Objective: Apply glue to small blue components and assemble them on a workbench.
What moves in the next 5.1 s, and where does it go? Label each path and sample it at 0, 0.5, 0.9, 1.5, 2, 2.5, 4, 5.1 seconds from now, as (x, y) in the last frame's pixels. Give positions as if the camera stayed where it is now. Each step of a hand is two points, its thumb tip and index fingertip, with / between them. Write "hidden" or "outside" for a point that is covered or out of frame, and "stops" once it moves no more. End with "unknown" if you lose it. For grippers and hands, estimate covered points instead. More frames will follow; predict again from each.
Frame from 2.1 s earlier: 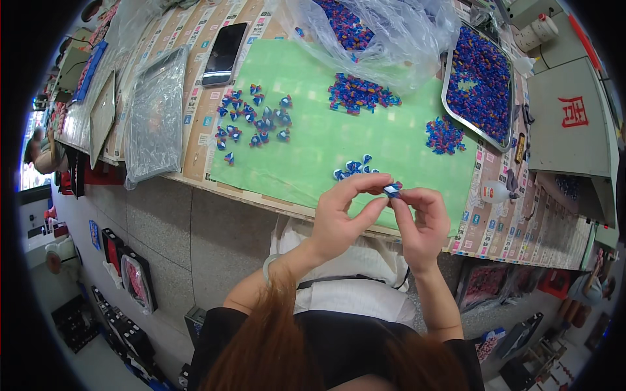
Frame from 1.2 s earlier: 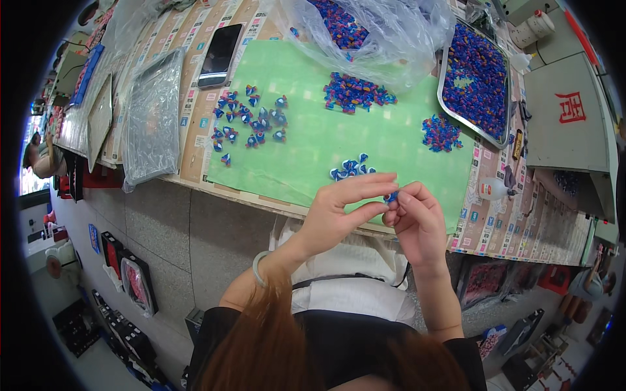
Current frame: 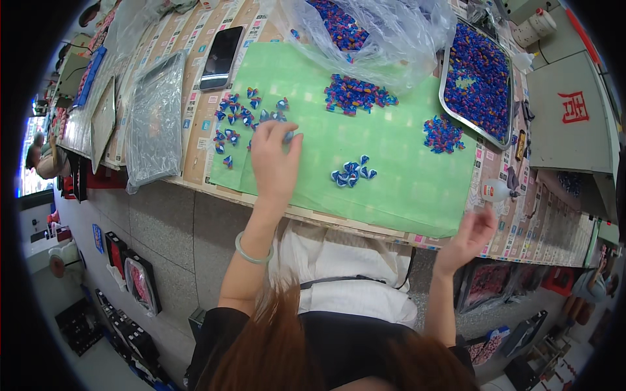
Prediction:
white glue bottle: (495, 191) (498, 194) (449, 213) (433, 227) (457, 217) (504, 200) stops
blue and white component: (364, 159) (367, 155) (378, 183) (379, 191) (379, 190) (375, 183) (381, 191) (388, 198)
left hand: (295, 136)/(293, 131) (363, 157)/(366, 147) (366, 182)/(376, 174) (369, 187)/(379, 181) (371, 188)/(381, 181) (363, 185)/(371, 175) (381, 200)/(384, 183) (382, 206)/(390, 184)
right hand: (471, 212)/(487, 205) (493, 194)/(501, 187) (443, 224)/(456, 206) (423, 237)/(449, 223) (452, 227)/(465, 217) (503, 203)/(520, 206) (396, 192)/(405, 185) (400, 206)/(398, 195)

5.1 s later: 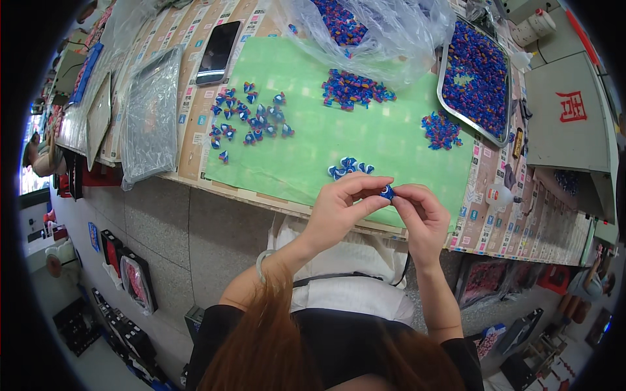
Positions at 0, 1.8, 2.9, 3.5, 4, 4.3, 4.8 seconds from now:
white glue bottle: (499, 195) (447, 206) (435, 211) (491, 190) stops
blue and white component: (387, 193) (374, 182) (373, 186) (335, 161) (328, 169) (352, 165) (376, 177)
tiny blue and red piece: hidden hidden hidden hidden (371, 100) (385, 153) (380, 186)
left hand: (380, 201)/(389, 179) (362, 175)/(369, 171) (364, 178)/(371, 175) (327, 158)/(335, 153) (320, 167)/(329, 160) (342, 166)/(352, 157) (366, 178)/(372, 170)
right hand: (399, 201)/(397, 190) (438, 217)/(451, 196) (423, 219)/(446, 207) (502, 197)/(517, 199) (370, 102)/(375, 89) (394, 154)/(388, 145) (390, 184)/(389, 184)

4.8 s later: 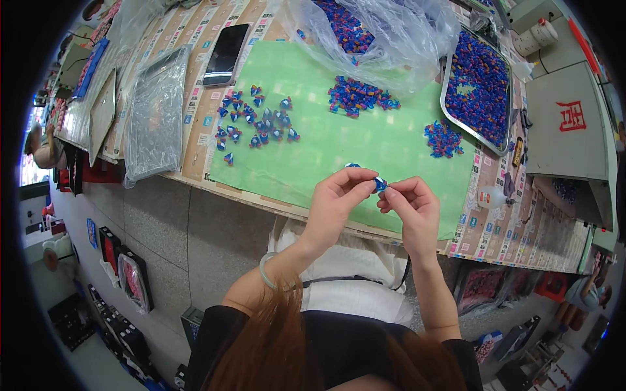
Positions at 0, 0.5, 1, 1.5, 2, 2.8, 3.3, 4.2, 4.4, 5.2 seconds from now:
white glue bottle: (491, 197) (491, 197) (491, 197) (491, 197) (491, 197) (488, 204) (439, 227) (481, 214) (496, 201) (494, 202)
blue and white component: (379, 184) (382, 190) (382, 190) (391, 195) (362, 179) (283, 140) stops
blue and white component: hidden hidden hidden hidden hidden (347, 176) (375, 191) (379, 192) (368, 184) (366, 185)
left hand: (369, 184)/(375, 177) (368, 195)/(375, 187) (370, 198)/(378, 185) (379, 202)/(388, 183) (361, 183)/(363, 178) (348, 181)/(352, 168) (366, 190)/(375, 182) (369, 191)/(378, 184) (359, 184)/(368, 177) (355, 184)/(364, 177)
right hand: (392, 190)/(391, 190) (392, 196)/(392, 197) (392, 195)/(392, 196) (404, 196)/(400, 192) (418, 201)/(414, 195) (492, 202)/(496, 191) (431, 237)/(452, 220) (476, 220)/(485, 215) (492, 205)/(501, 206) (457, 171)/(454, 162)

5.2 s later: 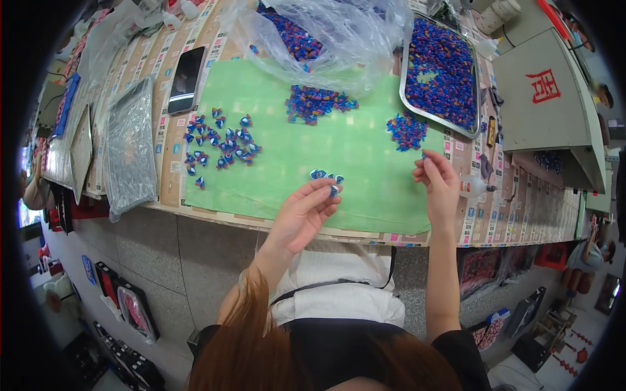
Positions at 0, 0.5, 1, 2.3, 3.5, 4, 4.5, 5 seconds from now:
blue and white component: (334, 190) (353, 197) (353, 196) (353, 199) (366, 206) (369, 214) (362, 211) (360, 206)
tiny blue and red piece: (424, 155) (361, 199) hidden hidden hidden hidden hidden hidden
left hand: (323, 190)/(331, 181) (343, 198)/(351, 188) (350, 205)/(352, 188) (351, 208)/(353, 191) (354, 215)/(360, 203) (352, 221)/(361, 210) (352, 221)/(356, 203) (349, 212)/(360, 200)
right hand: (428, 162)/(424, 152) (370, 202)/(366, 196) (367, 198)/(366, 193) (368, 197)/(365, 198) (371, 215)/(378, 207) (368, 220)/(376, 216) (373, 210)/(374, 205) (371, 217)/(369, 205)

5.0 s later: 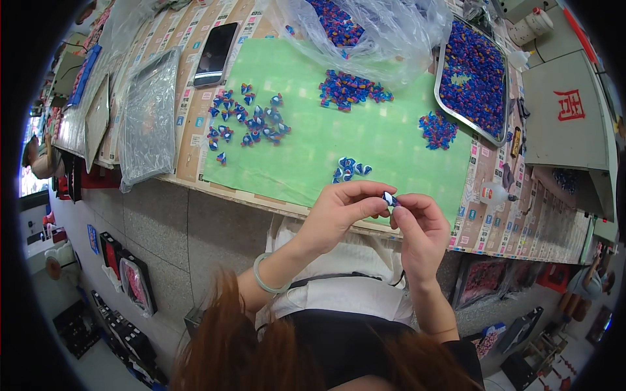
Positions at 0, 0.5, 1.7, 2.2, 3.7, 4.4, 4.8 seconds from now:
white glue bottle: (493, 194) (493, 194) (430, 209) (428, 208) (489, 190) stops
blue and white component: (389, 199) (375, 186) (369, 185) (369, 185) (353, 163) (374, 183) (376, 186)
tiny blue and red piece: hidden hidden hidden hidden (378, 170) (376, 190) hidden
left hand: (378, 205)/(389, 193) (362, 184)/(369, 175) (359, 179)/(365, 175) (360, 180)/(365, 175) (341, 165)/(347, 156) (365, 185)/(369, 176) (368, 195)/(372, 182)
right hand: (400, 211)/(399, 199) (501, 199)/(522, 205) (419, 218)/(444, 206) (419, 215)/(440, 205) (385, 172)/(381, 166) (387, 188)/(386, 188) (386, 191)/(387, 192)

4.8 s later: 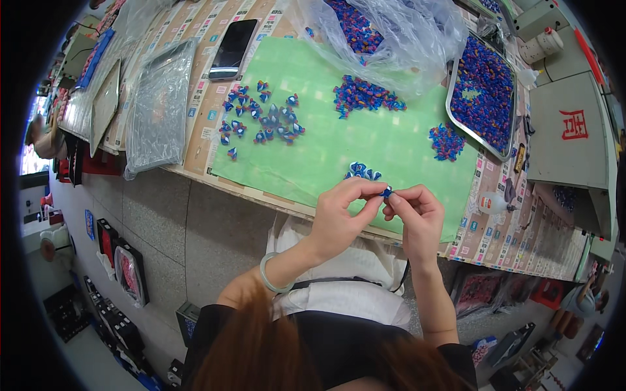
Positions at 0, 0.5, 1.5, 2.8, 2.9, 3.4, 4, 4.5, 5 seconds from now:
white glue bottle: (492, 202) (492, 202) (492, 202) (471, 212) (455, 214) (443, 229) (442, 226) (500, 201) (497, 200)
blue and white component: (386, 192) (394, 191) (393, 202) (286, 141) stops
blue and white component: hidden hidden hidden (356, 159) (374, 173) (380, 184) (382, 188) (372, 180) (375, 182)
left hand: (378, 200)/(382, 187) (377, 199)/(385, 185) (386, 197)/(392, 192) (360, 166)/(364, 154) (364, 173)/(370, 162) (370, 183)/(379, 176) (371, 186)/(382, 178) (362, 180)/(372, 172) (367, 181)/(375, 174)
right hand: (395, 197)/(396, 198) (398, 201)/(400, 200) (402, 208)/(399, 200) (473, 213)/(473, 195) (449, 223)/(454, 201) (425, 242)/(455, 224) (426, 238)/(454, 223) (498, 205)/(510, 205) (461, 168)/(466, 162)

